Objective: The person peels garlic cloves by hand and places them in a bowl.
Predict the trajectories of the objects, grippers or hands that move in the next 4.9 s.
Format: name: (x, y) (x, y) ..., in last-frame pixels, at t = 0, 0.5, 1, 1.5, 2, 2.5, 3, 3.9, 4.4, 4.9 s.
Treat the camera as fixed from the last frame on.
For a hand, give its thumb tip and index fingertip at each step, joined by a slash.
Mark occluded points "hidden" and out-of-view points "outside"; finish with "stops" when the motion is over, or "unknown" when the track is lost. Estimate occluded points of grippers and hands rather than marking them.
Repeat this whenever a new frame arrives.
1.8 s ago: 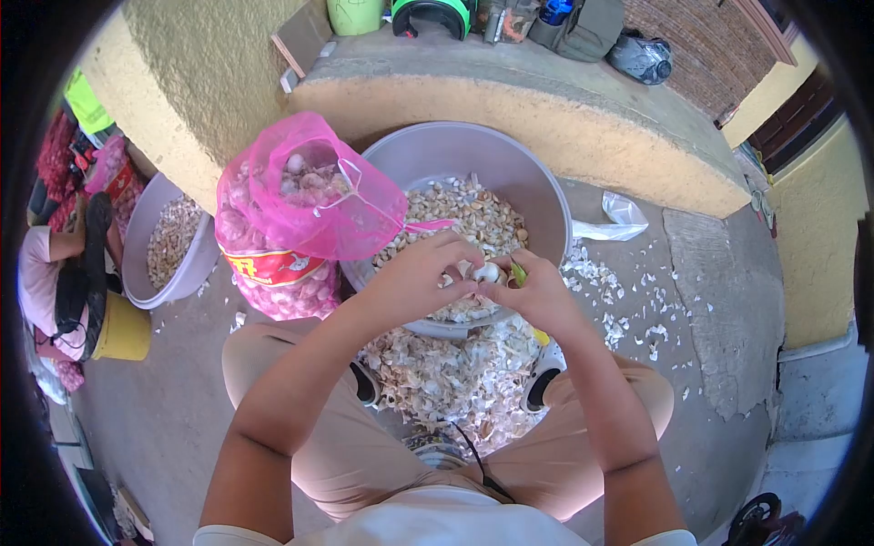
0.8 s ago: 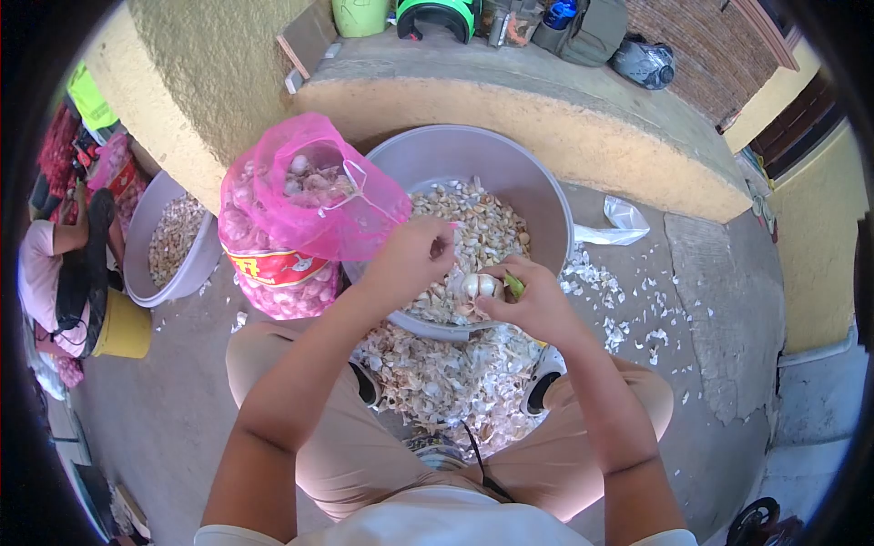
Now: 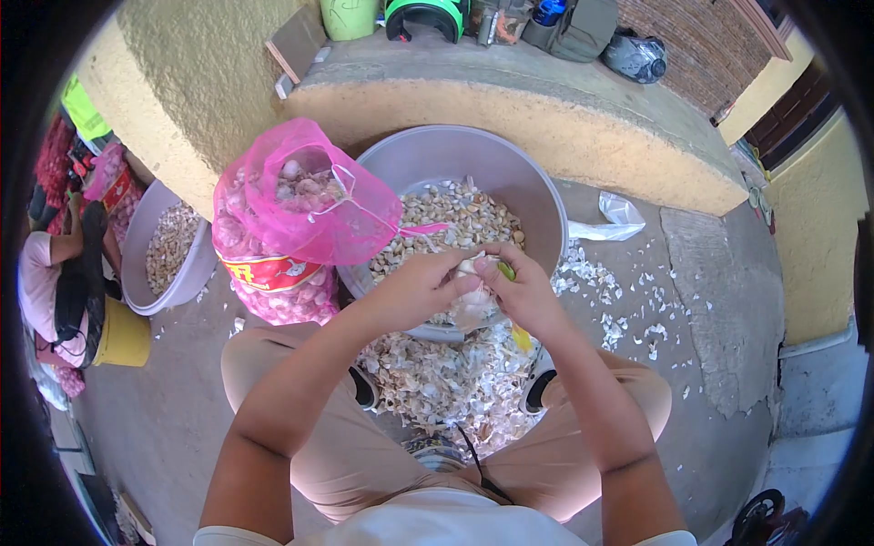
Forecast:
white garlic bulb: (474, 281) (478, 283) (483, 289) (485, 285) (491, 289) (486, 309) (478, 344) (495, 311) (498, 285) (473, 254)
yellow-green utility knife: (515, 304) (512, 299) (517, 306) (510, 317) (497, 341) (509, 316) (477, 320) (523, 322) (523, 317) (506, 297)
left hand: (474, 284)/(474, 257) (472, 256)/(485, 258) (472, 252)/(490, 262) (458, 233)/(476, 246) (461, 240)/(463, 234) (466, 254)/(468, 259) (450, 233)/(452, 235) (463, 266)/(464, 268) (444, 215)/(434, 194) (486, 274)/(472, 245)
right hand: (478, 264)/(480, 258) (493, 257)/(486, 251) (502, 263)/(494, 258) (504, 264)/(491, 256) (504, 251)/(481, 261) (472, 277)/(466, 289) (450, 337)/(463, 338) (483, 272)/(472, 284) (491, 247)/(482, 245) (488, 244)/(486, 247)

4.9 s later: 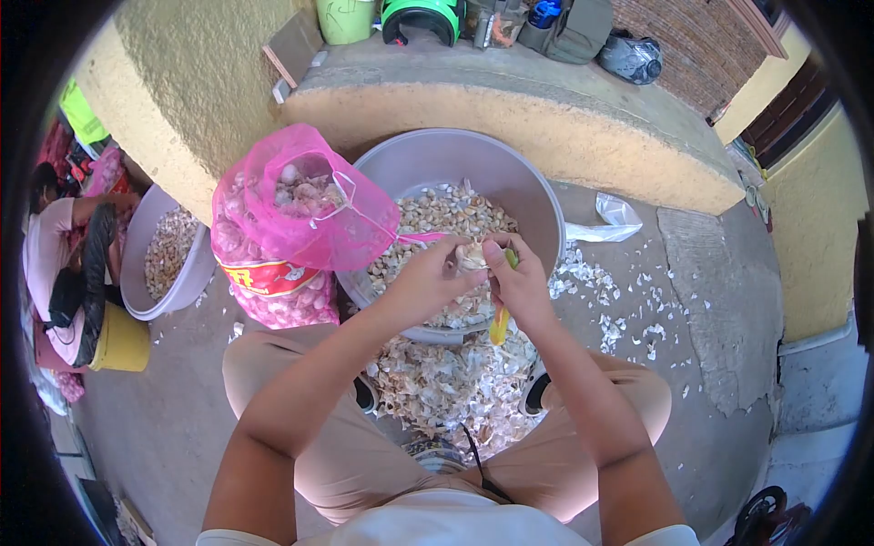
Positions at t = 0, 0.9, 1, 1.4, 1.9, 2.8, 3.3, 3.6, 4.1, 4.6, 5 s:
white garlic bulb: (471, 257) (462, 269) (462, 272) (466, 273) (471, 274) (442, 253) (460, 282) (458, 280) (461, 285) (431, 230) (440, 243)
yellow-green utility knife: (504, 299) (520, 294) (519, 297) (517, 304) (529, 309) (506, 302) (518, 301) (509, 295) (520, 317) (528, 305) (511, 283)
left hand: (484, 276)/(470, 248) (474, 296)/(462, 260) (472, 299)/(461, 262) (468, 298)/(464, 266) (468, 296)/(472, 266) (456, 267)/(449, 240) (468, 315)/(466, 268) (462, 318)/(465, 273) (467, 302)/(469, 281) (427, 228)/(441, 224) (434, 227)/(447, 230)
right hand: (486, 247)/(484, 250) (481, 272)/(481, 261) (482, 272)/(480, 261) (489, 268)/(480, 268) (500, 269)/(490, 268) (481, 305)/(485, 291) (474, 290)/(479, 260) (473, 300)/(475, 262) (486, 307)/(472, 269) (507, 262)/(501, 241) (493, 222)/(501, 212)

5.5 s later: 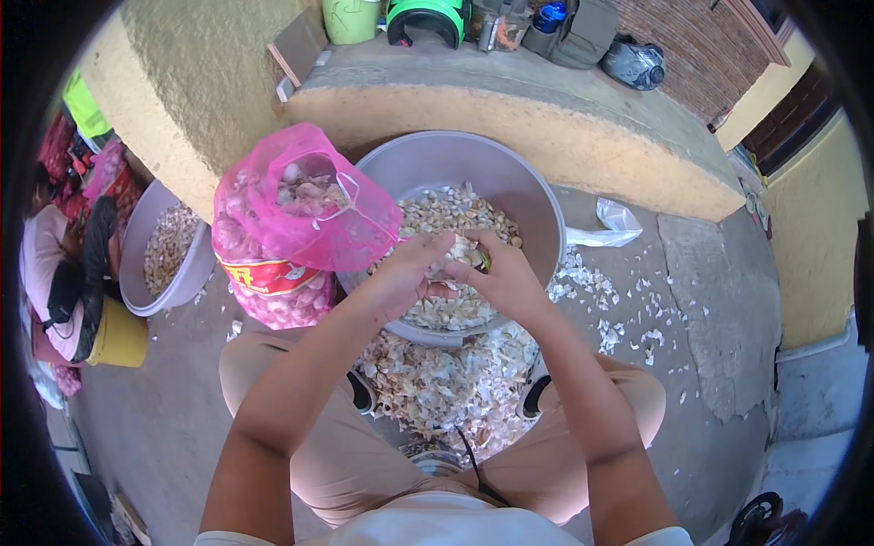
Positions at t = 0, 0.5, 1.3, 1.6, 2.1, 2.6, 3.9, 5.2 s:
white garlic bulb: (457, 254) (467, 251) (469, 254) (461, 254) (452, 250) (457, 257) (432, 235) (436, 254)
yellow-green utility knife: (485, 263) (497, 302) (502, 301) (497, 300) (509, 297) (497, 304) (517, 299) hidden
left hand: (446, 232)/(460, 243) (458, 240)/(462, 240) (446, 225)/(465, 242) (463, 242)/(471, 253) (451, 230)/(457, 246) (459, 236)/(458, 249) (433, 211)/(444, 222) (438, 227)/(449, 255)
right hand: (451, 267)/(468, 237) (462, 260)/(463, 239) (482, 247)/(481, 233) (475, 258)/(470, 239) (482, 242)/(490, 226) (470, 240)/(471, 247) (482, 245)/(492, 237) (510, 273)/(516, 266)

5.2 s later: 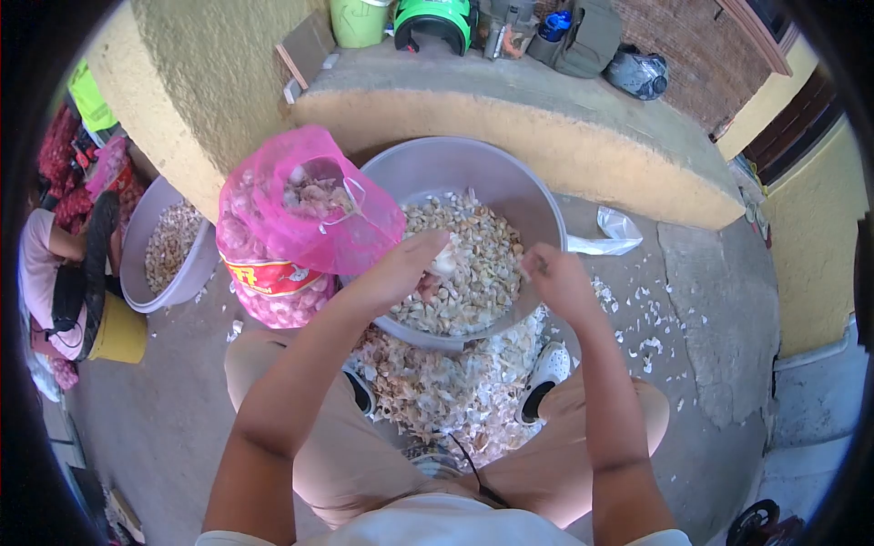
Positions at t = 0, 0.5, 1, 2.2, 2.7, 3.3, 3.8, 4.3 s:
white garlic bulb: (442, 258) (472, 262) (475, 266) (474, 285) (465, 264) (459, 264) (449, 262) (435, 250)
yellow-green utility knife: hidden (510, 303) (504, 293) (503, 306) (501, 323) (507, 317) (510, 318) (524, 302)
left hand: (444, 232)/(454, 260) (464, 233)/(472, 265) (467, 238)/(481, 248) (475, 245)/(487, 266) (461, 233)/(482, 279) (486, 276)/(483, 252) (476, 261)/(477, 259) (443, 220)/(449, 225)
right hand: (513, 278)/(519, 272) (466, 270)/(481, 251) (464, 274)/(472, 249) (474, 277)/(469, 257) (520, 243)/(493, 242) (496, 253)/(491, 264) (495, 257)/(489, 272) (488, 259)/(499, 236)

